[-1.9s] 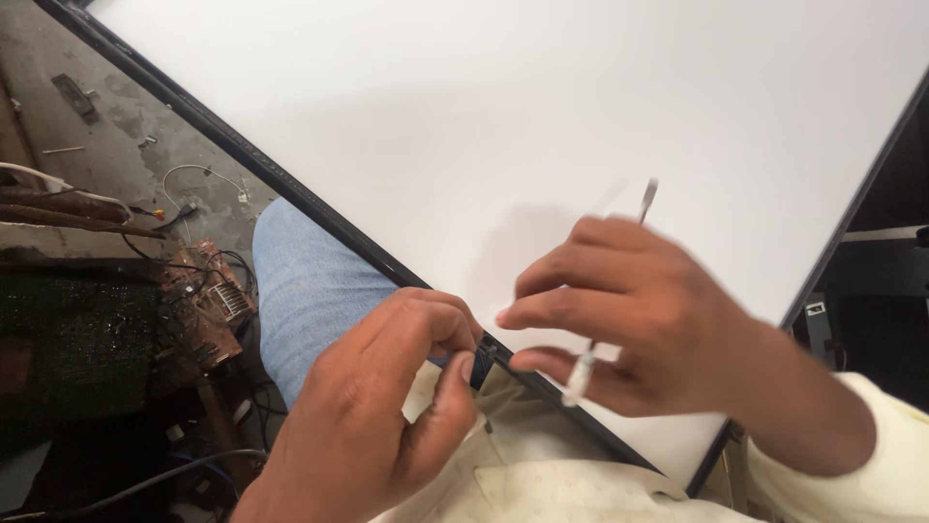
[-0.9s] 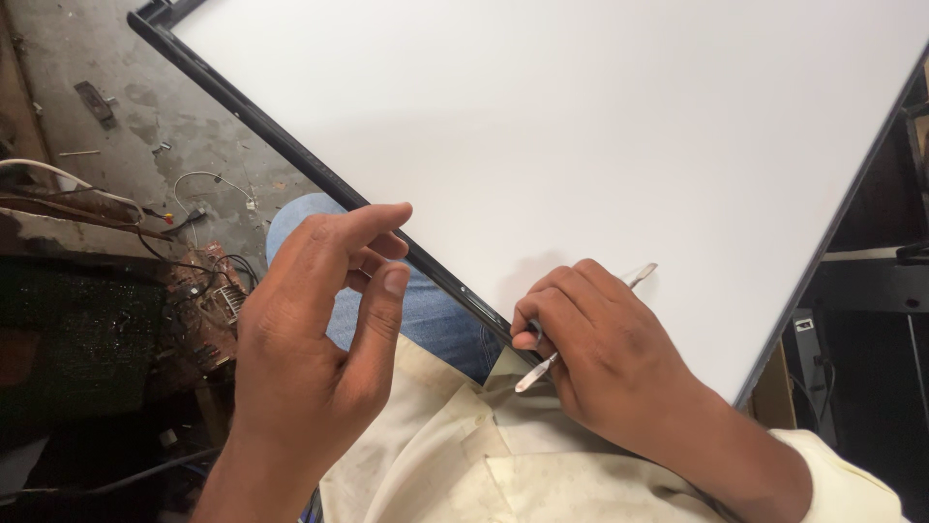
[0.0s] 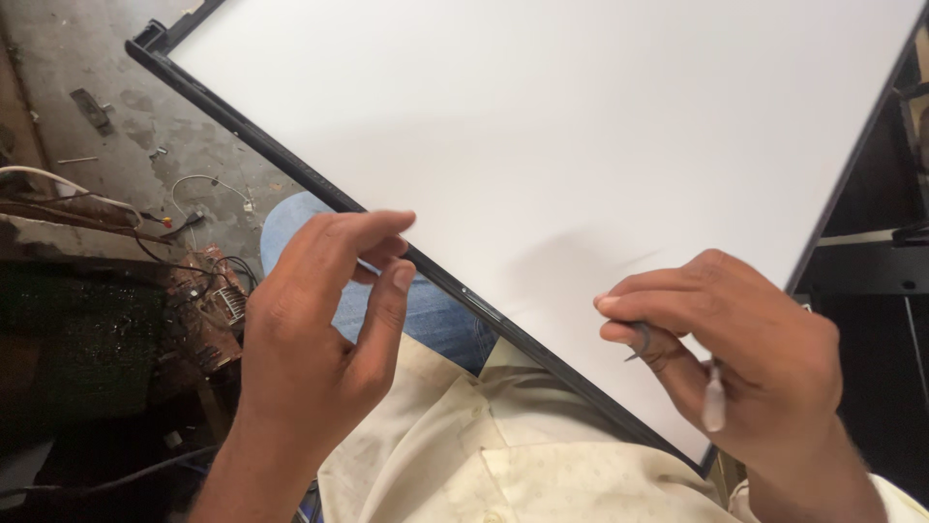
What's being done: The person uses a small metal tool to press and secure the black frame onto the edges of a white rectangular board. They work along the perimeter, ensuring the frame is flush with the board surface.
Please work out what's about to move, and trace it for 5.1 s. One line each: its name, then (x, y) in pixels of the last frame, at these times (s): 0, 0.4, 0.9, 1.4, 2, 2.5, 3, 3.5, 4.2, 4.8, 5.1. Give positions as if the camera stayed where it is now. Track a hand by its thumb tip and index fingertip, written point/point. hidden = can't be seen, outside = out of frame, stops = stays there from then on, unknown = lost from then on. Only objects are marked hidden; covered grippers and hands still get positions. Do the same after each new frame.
white rectangular panel with black frame: (566, 138) (566, 138) (566, 138) (554, 140) (561, 150) (554, 156) (548, 154) (544, 146) (548, 142) (545, 128) (541, 128)
thin metal spatula tool: (716, 370) (701, 376) (650, 337) (627, 323) (631, 362) (653, 348) (607, 304) (604, 307) (593, 285) (599, 293) (591, 285)
small black adhesive strip: (639, 340) (616, 346) (522, 361) hidden hidden hidden hidden hidden hidden hidden hidden
left hand: (407, 264)/(409, 223) (462, 308)/(474, 287) (503, 350)/(507, 328) (145, 221)/(169, 180) (318, 219)/(306, 199) (479, 317)/(471, 318) (504, 321)/(516, 328) (503, 321)/(513, 324) (503, 319)/(512, 324) stops
right hand: (600, 331)/(607, 303) (599, 345)/(606, 321) (558, 384)/(586, 325) (565, 348)/(546, 311) (552, 357)/(558, 339) (588, 340)/(580, 309) (552, 334)/(549, 324) (553, 316)/(534, 305) (538, 315)/(536, 307) (547, 323)/(537, 304) (532, 313)/(538, 305)

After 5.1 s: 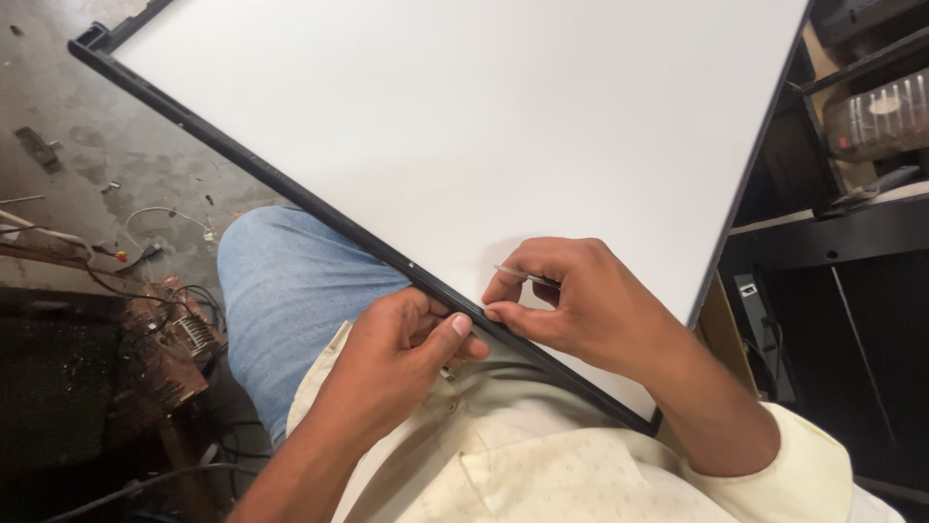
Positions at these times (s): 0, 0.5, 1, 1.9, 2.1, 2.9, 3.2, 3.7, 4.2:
white rectangular panel with black frame: (486, 138) (491, 134) (490, 135) (493, 152) (493, 152) (505, 149) (495, 153) (497, 155) (492, 163)
thin metal spatula tool: (547, 282) (559, 287) (544, 284) (555, 255) (741, 256) (652, 359) (632, 373) (624, 366) (642, 293)
left hand: (468, 316)/(477, 322) (469, 320)/(477, 326) (468, 318)/(471, 327) (329, 272)/(323, 280) (391, 328)/(371, 320) (519, 345)/(508, 340) (521, 338)/(515, 331) (519, 343)/(511, 336) (512, 345)/(504, 347)
right hand: (494, 313)/(499, 305) (507, 321)/(501, 307) (492, 294)/(495, 297) (561, 312)/(537, 235) (736, 257)/(737, 188) (567, 349)/(561, 325) (547, 355)/(552, 331) (539, 348)/(540, 325) (623, 318)/(607, 257)

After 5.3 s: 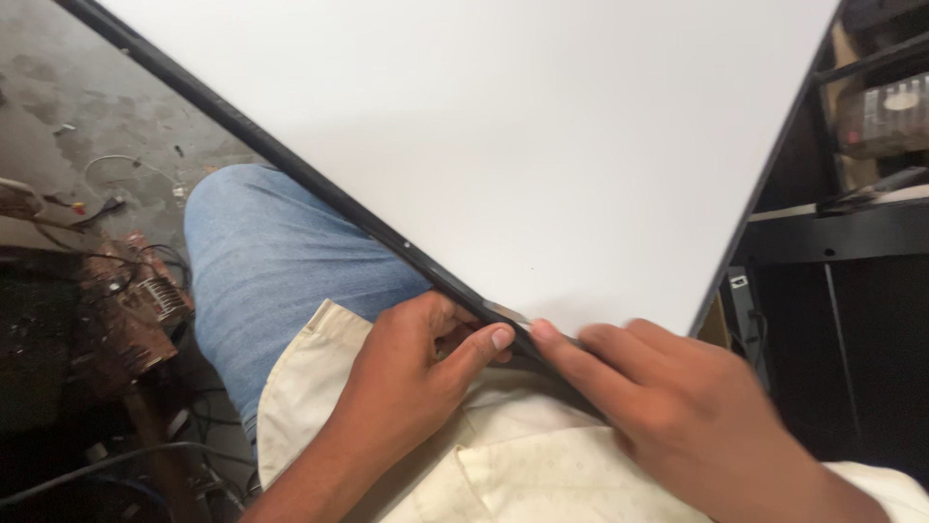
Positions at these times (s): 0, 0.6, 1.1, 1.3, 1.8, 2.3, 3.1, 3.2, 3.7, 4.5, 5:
white rectangular panel with black frame: (508, 123) (506, 113) (589, 6) (596, 17) (590, 22) outside outside outside outside (643, 29) (642, 31)
thin metal spatula tool: (525, 323) (542, 336) (482, 284) (521, 319) (547, 325) (449, 256) (418, 219) (415, 216) (516, 241) (515, 274) (585, 287)
left hand: (507, 333)/(508, 326) (506, 332)/(506, 329) (506, 326)/(503, 326) (504, 325)/(502, 314) (505, 319)/(501, 313) (511, 317)/(510, 307) (504, 321)/(505, 313) (508, 317)/(507, 314) (435, 294)/(417, 282) (352, 253)/(367, 239) (347, 245)/(358, 239)
right hand: (624, 390)/(546, 326) (612, 394)/(534, 323) (574, 361)/(512, 295) (575, 359)/(525, 305) (617, 370)/(549, 323) (524, 316)/(471, 261) (489, 279)/(437, 227) (491, 275)/(433, 224) (543, 278)/(526, 212) (527, 289)/(537, 280) (561, 308)/(557, 312)

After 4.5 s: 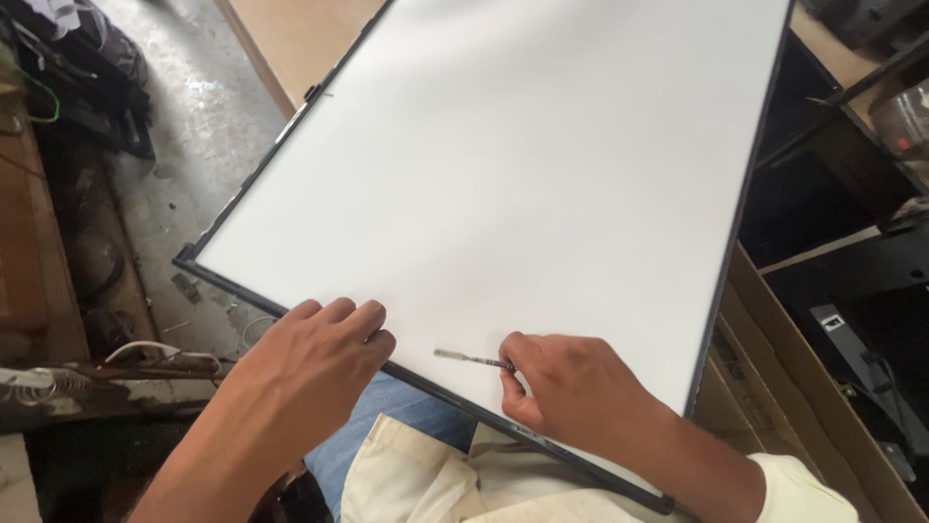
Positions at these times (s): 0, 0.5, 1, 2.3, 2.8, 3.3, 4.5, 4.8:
white rectangular panel with black frame: (523, 167) (517, 172) (514, 173) (524, 197) (524, 197) (546, 176) (490, 181) (475, 196)
thin metal spatula tool: (501, 365) (575, 362) (552, 368) hidden hidden hidden (590, 381) (562, 371)
left hand: (355, 378)/(368, 363) (350, 372)/(357, 366) (361, 356)/(364, 348) (577, 455)/(582, 385) (624, 485)/(651, 453) (633, 458)/(639, 440) (408, 389)/(400, 367) (339, 349)/(384, 385)
right hand: (513, 376)/(523, 366) (555, 387)/(556, 390) (571, 415)/(522, 380) outside outside outside (538, 396)/(514, 371) (531, 400)/(474, 371)

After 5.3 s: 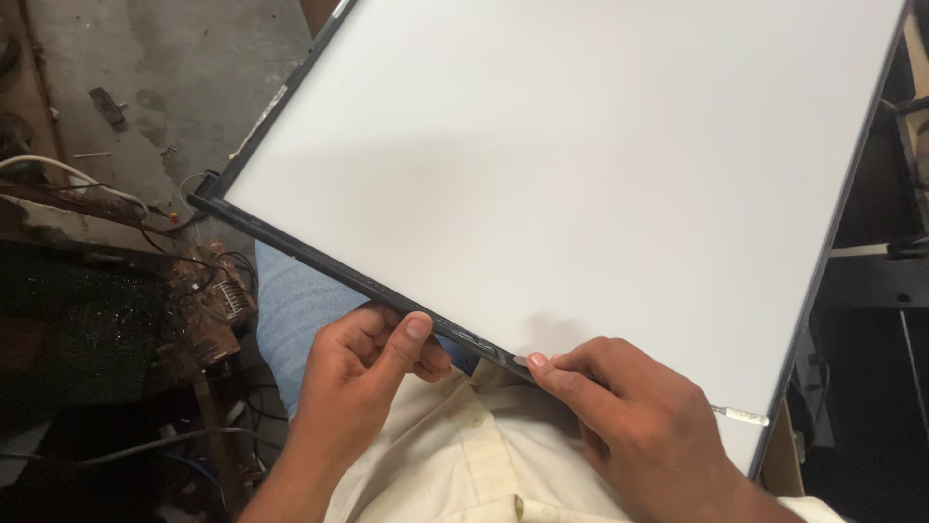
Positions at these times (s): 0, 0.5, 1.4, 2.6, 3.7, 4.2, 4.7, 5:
white rectangular panel with black frame: (581, 167) (576, 170) (549, 159) (527, 162) (547, 159) (531, 188) stops
thin metal spatula tool: (639, 389) (625, 381) (565, 345) (466, 289) (377, 266) (484, 322) (571, 324) (582, 359)
left hand: (419, 318)/(430, 342) (427, 324)/(441, 343) (431, 334)/(447, 347) (445, 368)/(450, 364) (443, 378)/(448, 377) (384, 387)/(396, 342) (392, 376)/(393, 372) (263, 310)/(285, 346)
right hand: (575, 398)/(529, 358) (567, 397)/(515, 356) (497, 352)/(455, 335) (388, 317)/(359, 307) (362, 273)/(324, 259) (443, 350)/(388, 345) (533, 347)/(503, 317) (518, 379)/(477, 343)

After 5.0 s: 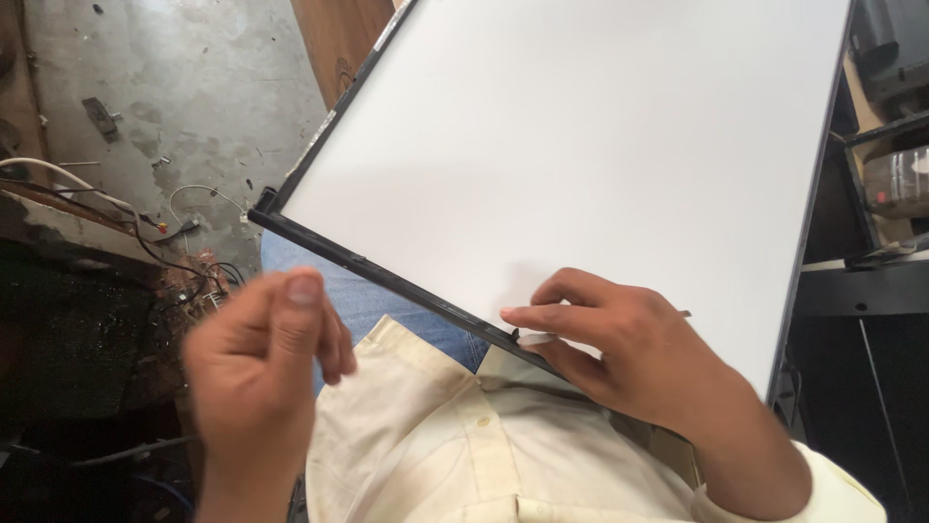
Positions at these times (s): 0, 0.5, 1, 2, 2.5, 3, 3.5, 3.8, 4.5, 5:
white rectangular panel with black frame: (581, 167) (581, 167) (581, 167) (581, 167) (546, 181) (528, 197) (544, 205) (526, 207) (507, 212) (498, 213)
thin metal spatula tool: (595, 328) (569, 321) (615, 323) (722, 328) (672, 381) (674, 397) (694, 320) (590, 379) (563, 362) (557, 367)
left hand: (332, 271)/(346, 306) (263, 269)/(246, 224) (523, 410)/(523, 359) (236, 285)/(144, 234) (463, 349)/(474, 357) (485, 364)/(492, 371) (475, 354)/(483, 359) (500, 379)/(496, 375) (490, 359)/(501, 374) (490, 362)/(501, 379)
right hand: (537, 350)/(502, 317) (530, 339)/(525, 321) (523, 383)/(521, 377) (731, 326)/(707, 294) (589, 377)/(576, 351) (590, 386)/(582, 370) (652, 349)/(633, 311) (662, 421)/(615, 374) (629, 400)/(581, 348) (634, 402)/(567, 359)

